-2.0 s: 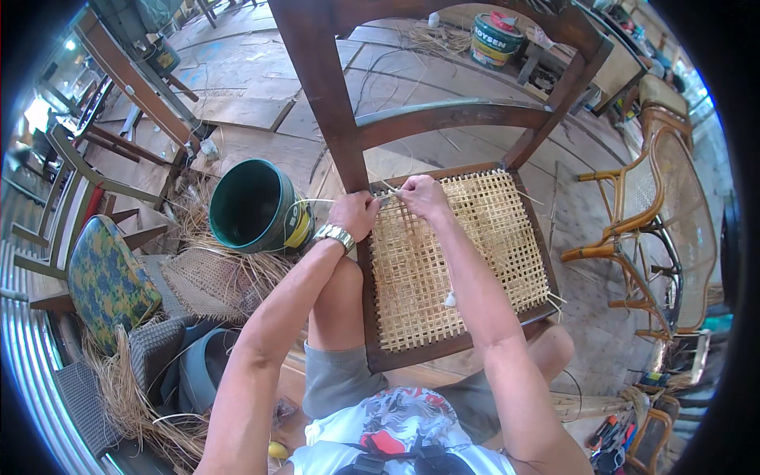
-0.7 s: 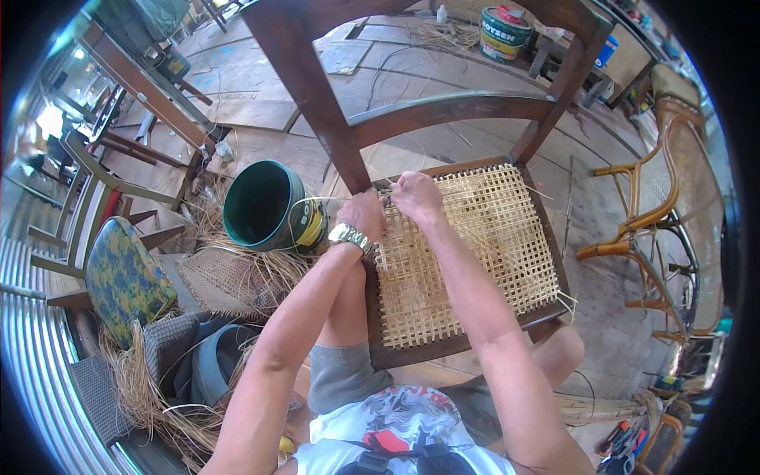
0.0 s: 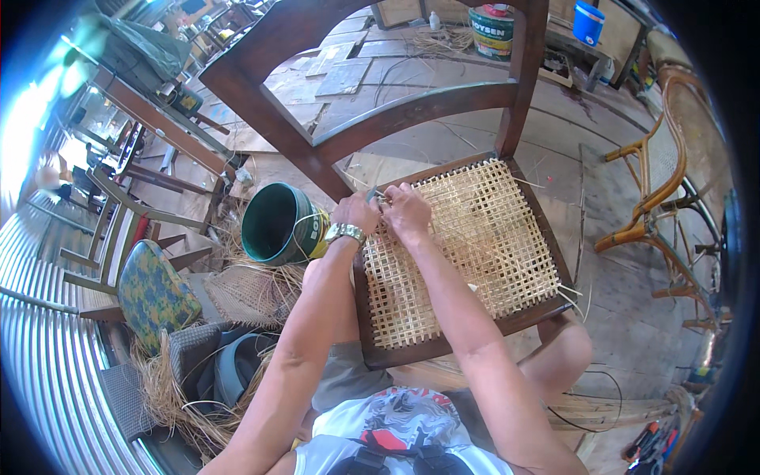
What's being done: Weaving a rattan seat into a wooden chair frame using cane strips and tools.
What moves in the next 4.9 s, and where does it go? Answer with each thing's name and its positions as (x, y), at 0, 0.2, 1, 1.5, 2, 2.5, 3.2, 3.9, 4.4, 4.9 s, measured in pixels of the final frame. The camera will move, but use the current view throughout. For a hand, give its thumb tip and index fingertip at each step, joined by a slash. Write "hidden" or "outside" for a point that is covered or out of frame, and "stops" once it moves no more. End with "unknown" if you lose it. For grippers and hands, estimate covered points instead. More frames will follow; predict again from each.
yellow and green pruning shears: hidden hidden hidden hidden hidden hidden hidden hidden (481, 472) (465, 423)
small metal knife: (373, 196) (367, 194) (255, 184) (329, 221) hidden hidden hidden hidden hidden hidden
long thin cane strand: (311, 216) (309, 217) (359, 187) (346, 212) (344, 215) (339, 215) (340, 216) (340, 205) stops
left hand: (378, 202)/(368, 196) (374, 200)/(363, 202) (276, 172)/(274, 184) (344, 189)/(340, 190) (353, 187)/(360, 185) (366, 185)/(368, 183) (354, 186)/(356, 180) (311, 190)/(315, 183) (328, 164)/(336, 168) (335, 165)/(345, 170)
right hand: (385, 203)/(390, 198) (381, 200)/(387, 200) (386, 193)/(383, 184) (373, 198)/(376, 195) (371, 193)/(377, 190) (373, 195)/(381, 192) (371, 190)/(374, 184) (516, 198)/(524, 189) outside outside/(499, 474)

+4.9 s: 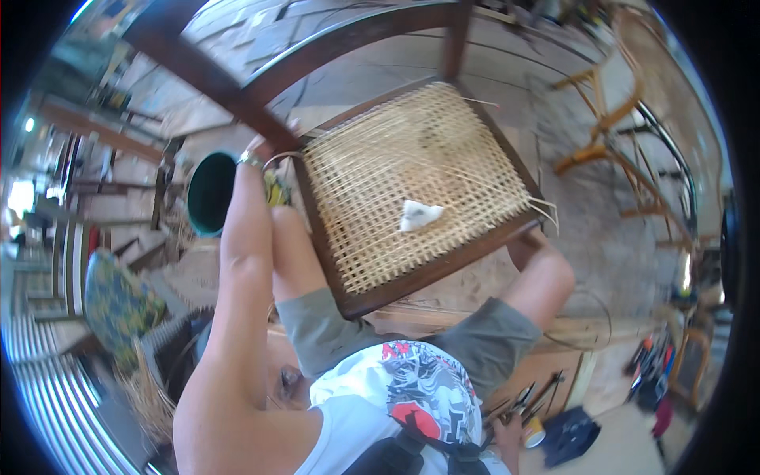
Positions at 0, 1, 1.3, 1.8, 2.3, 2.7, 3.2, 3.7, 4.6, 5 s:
yellow and green pruning shears: (465, 361) (347, 171) (338, 161) (344, 184) (338, 166) (346, 205) stops
long thin cane strand: (283, 156) (283, 156) (283, 156) (283, 156) (283, 156) (283, 156) (295, 155) (297, 153) (296, 161) (307, 161)
left hand: (280, 124)/(291, 126) (308, 132)/(309, 125) (308, 134)/(312, 133) (296, 156)/(296, 154) (306, 132)/(306, 137) (319, 116)/(322, 127) (333, 140)/(336, 139) (345, 134)/(345, 135) (338, 140)/(337, 144) (329, 139)/(326, 145)
right hand: (495, 420)/(512, 411) (339, 155)/(334, 167) (322, 148)/(326, 161) (328, 177)/(336, 188) (319, 157)/(330, 169) (339, 215)/(359, 170) (337, 144)/(336, 136) (344, 137)/(346, 136) (342, 136)/(346, 132) (347, 134)/(351, 127)

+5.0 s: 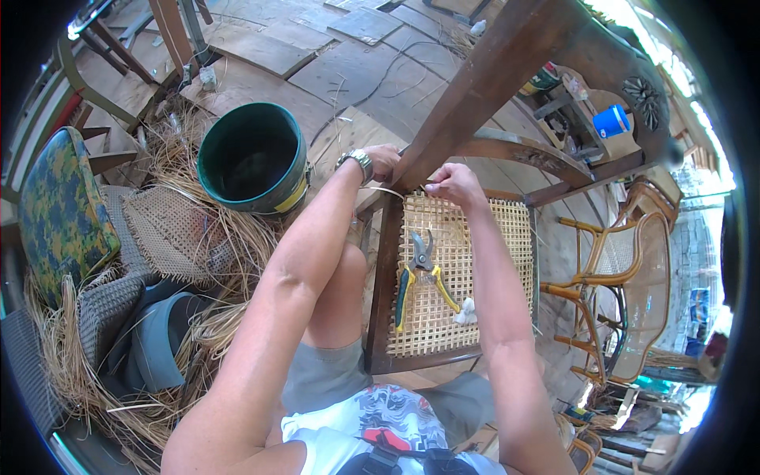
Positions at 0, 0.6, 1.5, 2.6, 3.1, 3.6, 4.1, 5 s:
long thin cane strand: (387, 190) (394, 195) (401, 198) (386, 195) stops
left hand: (402, 174)/(394, 176) (410, 173)/(402, 178) (404, 186)/(401, 186) (401, 176)/(381, 185) (400, 176)/(382, 183) (401, 176)/(382, 182) (404, 176)/(386, 182) (388, 168)/(373, 169)
right hand: (429, 187)/(435, 183) (428, 198)/(431, 190) (470, 198)/(469, 196) (431, 186)/(431, 182) (435, 197)/(431, 194) (437, 205)/(435, 196) (437, 200)/(436, 193) (432, 191)/(439, 194)

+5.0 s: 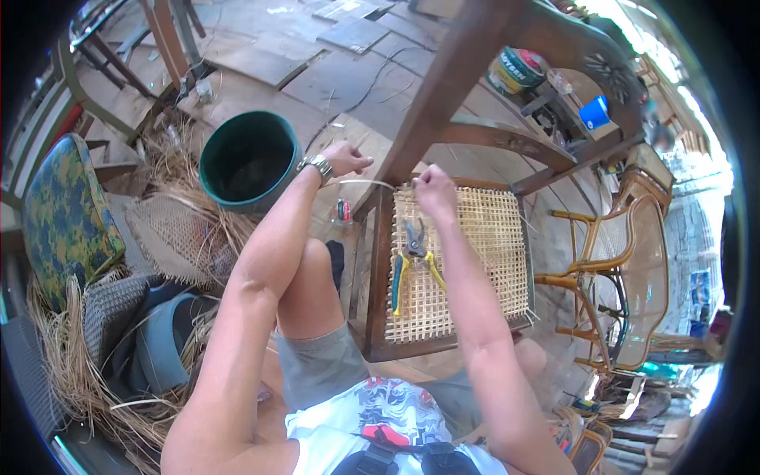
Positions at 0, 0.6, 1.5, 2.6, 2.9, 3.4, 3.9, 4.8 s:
wooden chair with woven cane seat: (467, 208) (444, 208) (431, 188) (478, 208) stops
yellow and green pruning shears: (414, 256) (414, 256) (414, 256) (414, 256) (414, 256) (414, 256) (414, 256) (436, 213)
small metal knife: hidden hidden hidden (457, 321) (501, 304) (500, 313) (333, 303) (340, 303)
short cane strip: hidden (518, 316) (500, 332) (512, 334) stops
long thin cane strand: (366, 182) (463, 177) stops
left hand: (371, 161)/(357, 164) (376, 213)/(357, 218) (370, 166)/(354, 168) (464, 334)/(456, 330) (505, 319)/(495, 314) (502, 329)/(491, 323) (353, 299)/(349, 300) (359, 287)/(361, 290)
right hand: (415, 180)/(422, 183) (534, 289)/(525, 293) (511, 329)/(507, 329) (433, 459)/(447, 464) (424, 468)/outside (404, 447)/(411, 440) (489, 359)/(505, 348) (452, 225)/(459, 209)

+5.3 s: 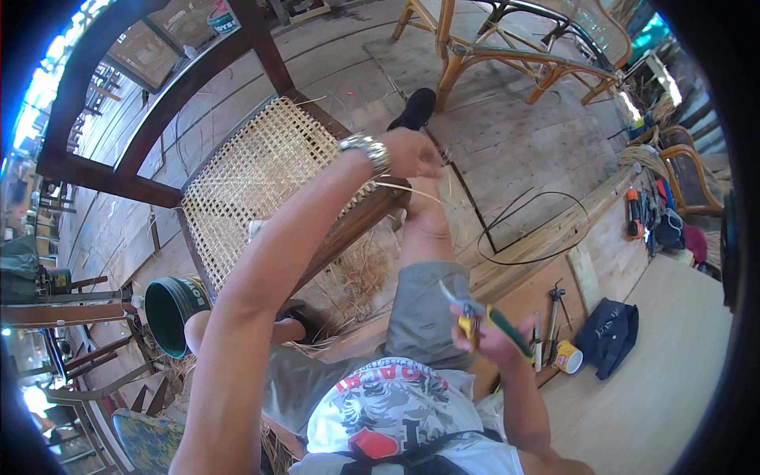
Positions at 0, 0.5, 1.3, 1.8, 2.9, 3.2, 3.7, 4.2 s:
yellow and green pruning shears: (475, 315) (435, 255) (440, 233) (503, 342) hidden hidden hidden hidden
small metal knife: hidden hidden hidden (354, 246) (320, 332) (319, 344) (266, 301) (271, 244)
short cane strip: (416, 191) (437, 190) (445, 194) (418, 227) (330, 321) (380, 326) (361, 282) (312, 239)
left hand: (435, 176)/(426, 163) (429, 195)/(433, 187) (438, 199)/(444, 191) (375, 264)/(379, 264) (330, 340)/(326, 332) (333, 352)/(331, 348) (284, 295)/(288, 295) (289, 248)/(292, 249)
right hand: (534, 319)/(453, 308) (427, 278)/(425, 254) (426, 241)/(427, 230) (494, 362)/(510, 336) (327, 336)/(319, 309) (355, 342)/(355, 340) (367, 282)/(369, 282) (309, 233)/(312, 228)

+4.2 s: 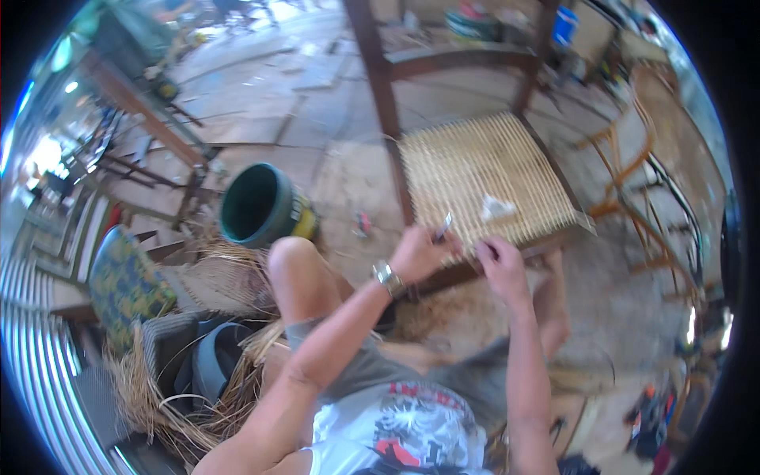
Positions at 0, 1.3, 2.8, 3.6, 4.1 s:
small metal knife: (442, 230) (426, 273) (214, 303) (317, 286) (391, 273)
small white cloth: (495, 209) hidden (516, 194) stops
short cane strip: (473, 253) (480, 288) hidden (443, 319) (453, 314)
left hand: (455, 245)/(454, 247) (452, 283)/(444, 285) (229, 283)/(229, 288) (431, 328)/(435, 317) (415, 270)/(423, 271)
right hand: (477, 247)/(477, 245) (465, 278)/(453, 274) (518, 178)/(518, 182) (443, 323)/(439, 324) (455, 316)/(441, 316)

